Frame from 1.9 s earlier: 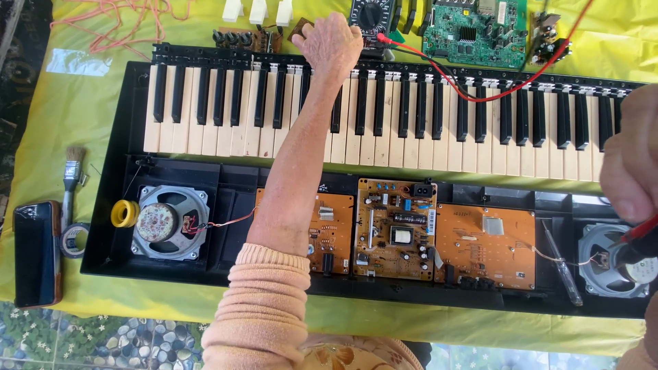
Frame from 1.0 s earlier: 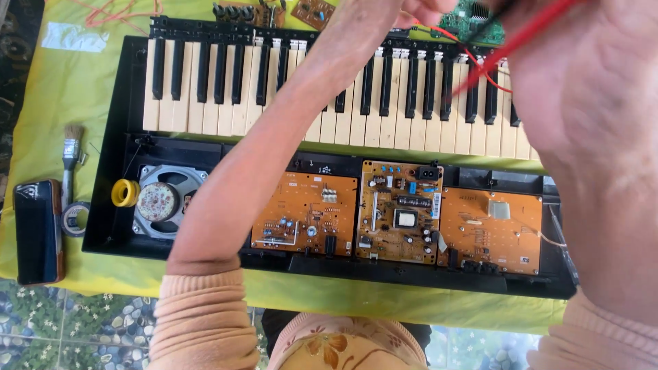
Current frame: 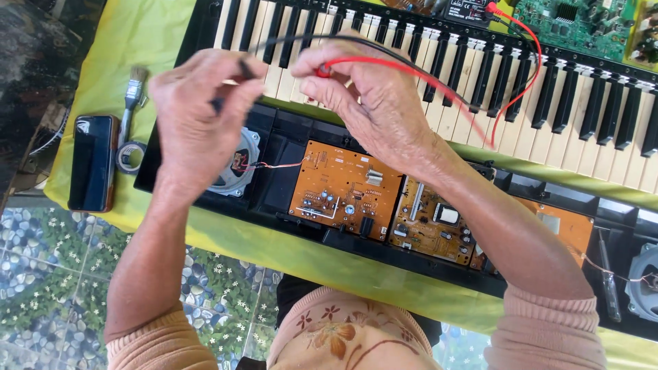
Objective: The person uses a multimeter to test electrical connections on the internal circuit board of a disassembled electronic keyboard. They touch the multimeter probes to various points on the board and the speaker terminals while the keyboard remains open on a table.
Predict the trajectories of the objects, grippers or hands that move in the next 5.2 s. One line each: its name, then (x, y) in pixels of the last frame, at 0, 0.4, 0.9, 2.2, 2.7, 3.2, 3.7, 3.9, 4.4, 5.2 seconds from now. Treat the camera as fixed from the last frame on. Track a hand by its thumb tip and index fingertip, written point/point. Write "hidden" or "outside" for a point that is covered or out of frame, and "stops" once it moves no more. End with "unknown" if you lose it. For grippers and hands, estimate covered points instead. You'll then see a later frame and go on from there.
red multimeter probe: (322, 74) (304, 87) (266, 133) (252, 137) (251, 141) (248, 142) (247, 141) stops
black multimeter probe: (231, 86) (162, 100) (186, 133) (202, 171) (203, 173) (206, 177) (206, 176) (206, 176) (206, 176) (200, 186)
left hand: (265, 74)/(262, 71) (178, 95)/(176, 98) (200, 132)/(199, 127) (212, 167)/(209, 161) (213, 170)/(209, 162) (221, 170)/(218, 164) (220, 167)/(218, 164) (219, 167)/(218, 164) (219, 166)/(219, 163) (214, 171)/(212, 166)
right hand: (303, 82)/(296, 78) (310, 92)/(296, 91) (258, 136)/(258, 133) (240, 138)/(238, 138) (242, 137)/(241, 140) (242, 140)/(241, 144) (242, 136)/(239, 141) (241, 139)/(239, 142) (240, 141)/(239, 142) (241, 137)/(242, 136)

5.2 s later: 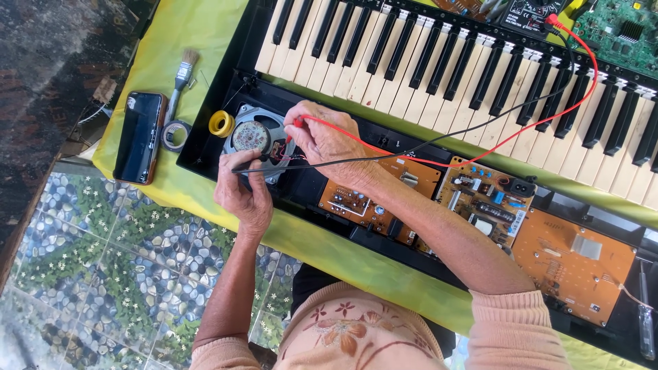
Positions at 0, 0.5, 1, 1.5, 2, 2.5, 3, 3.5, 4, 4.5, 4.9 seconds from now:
red multimeter probe: (294, 128) (296, 124) (290, 133) (292, 133) (291, 131) (290, 133) (312, 122) (353, 132) stops
black multimeter probe: (243, 171) (247, 164) (244, 167) (245, 162) (249, 164) (249, 164) (248, 163) (287, 173) (263, 146) (258, 139) (261, 138)
left hand: (258, 158)/(256, 153) (260, 157)/(259, 152) (258, 158)/(257, 153) (261, 156)/(259, 151) (264, 158)/(264, 155) (263, 158)/(262, 154) (262, 157)/(261, 153) (307, 161)/(306, 158) (276, 145)/(272, 143) (270, 137)/(268, 133) (272, 137)/(270, 132)
right hand: (286, 127)/(287, 126) (288, 120)/(288, 118) (284, 131)/(286, 130) (284, 133)/(285, 130) (285, 128)/(286, 127) (283, 132)/(286, 131) (306, 125)/(309, 124) (347, 130)/(351, 131) (348, 132)/(350, 130) (346, 132)/(351, 128) (341, 134)/(348, 131)

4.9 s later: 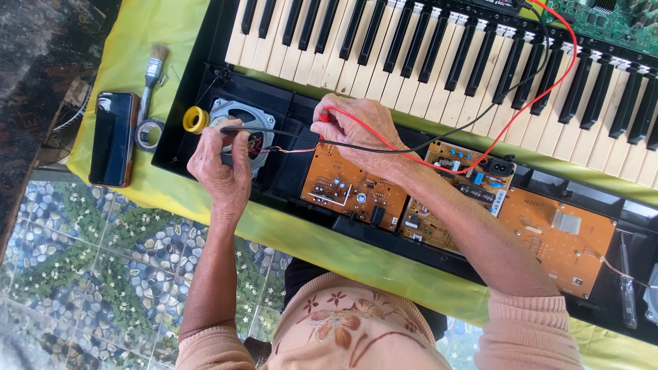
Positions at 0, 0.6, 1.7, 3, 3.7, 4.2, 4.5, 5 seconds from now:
red multimeter probe: (324, 122) (324, 117) (326, 116) (361, 137) (358, 117) (334, 117) stops
black multimeter probe: (231, 131) (230, 132) (228, 128) (315, 176) (284, 157) (224, 124) (226, 126) (229, 122)
left hand: (243, 129)/(241, 124) (241, 130)/(240, 125) (240, 132)/(240, 130) (339, 184)/(344, 176) (293, 161)/(304, 156) (236, 129)/(233, 113) (238, 128)/(233, 115) (239, 123)/(235, 112)
right hand: (313, 123)/(320, 118) (317, 113)/(320, 112) (318, 114)/(326, 114) (349, 141)/(352, 129) (347, 113)/(352, 115) (328, 117)/(331, 114) stops

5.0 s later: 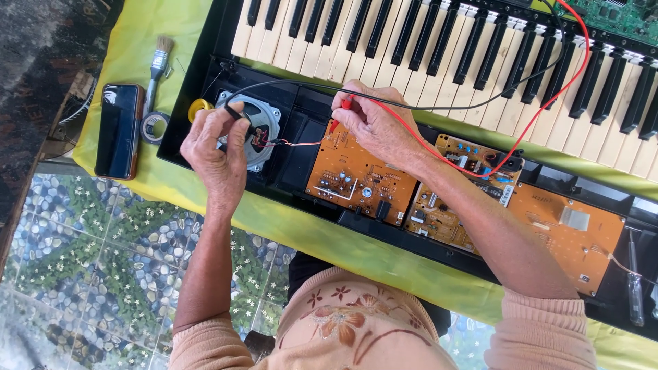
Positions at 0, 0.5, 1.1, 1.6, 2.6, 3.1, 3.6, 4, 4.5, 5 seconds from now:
red multimeter probe: (340, 112) (348, 111) (553, 110) (561, 176) (557, 175) (557, 176) (572, 170) (562, 165) (578, 162) (575, 169)
black multimeter probe: (234, 114) (244, 107) (401, 112) (475, 143) (460, 134) (461, 143) stops
left hand: (244, 115)/(241, 103) (255, 107)/(253, 97) (411, 119)/(412, 114) (483, 150)/(488, 145) (468, 141)/(471, 136) (467, 147)/(471, 143) (465, 146)/(470, 144) stops
right hand: (336, 113)/(340, 111) (343, 110)/(348, 108) (552, 105)/(544, 108) (555, 166)/(561, 170) (546, 165)/(552, 170) (549, 162)/(554, 167) (572, 157)/(571, 164) (557, 155)/(559, 161) (573, 158)/(581, 156) (564, 159)/(591, 147)

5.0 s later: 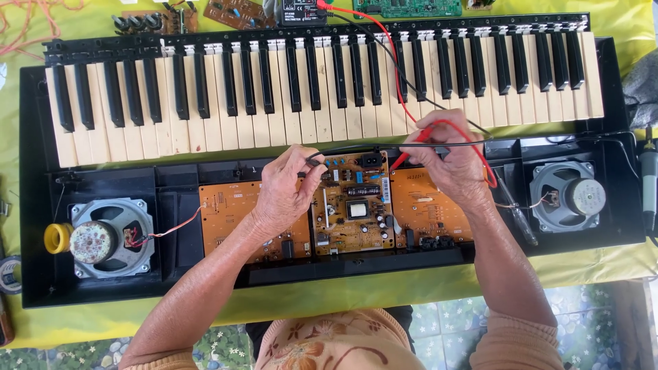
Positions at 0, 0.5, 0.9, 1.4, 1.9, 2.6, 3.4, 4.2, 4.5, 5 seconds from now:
red multimeter probe: (413, 147) (415, 146) (406, 151) (401, 153) stops
right hand: (402, 141)/(416, 124) (414, 139)/(409, 130) (401, 144)/(402, 137) stops

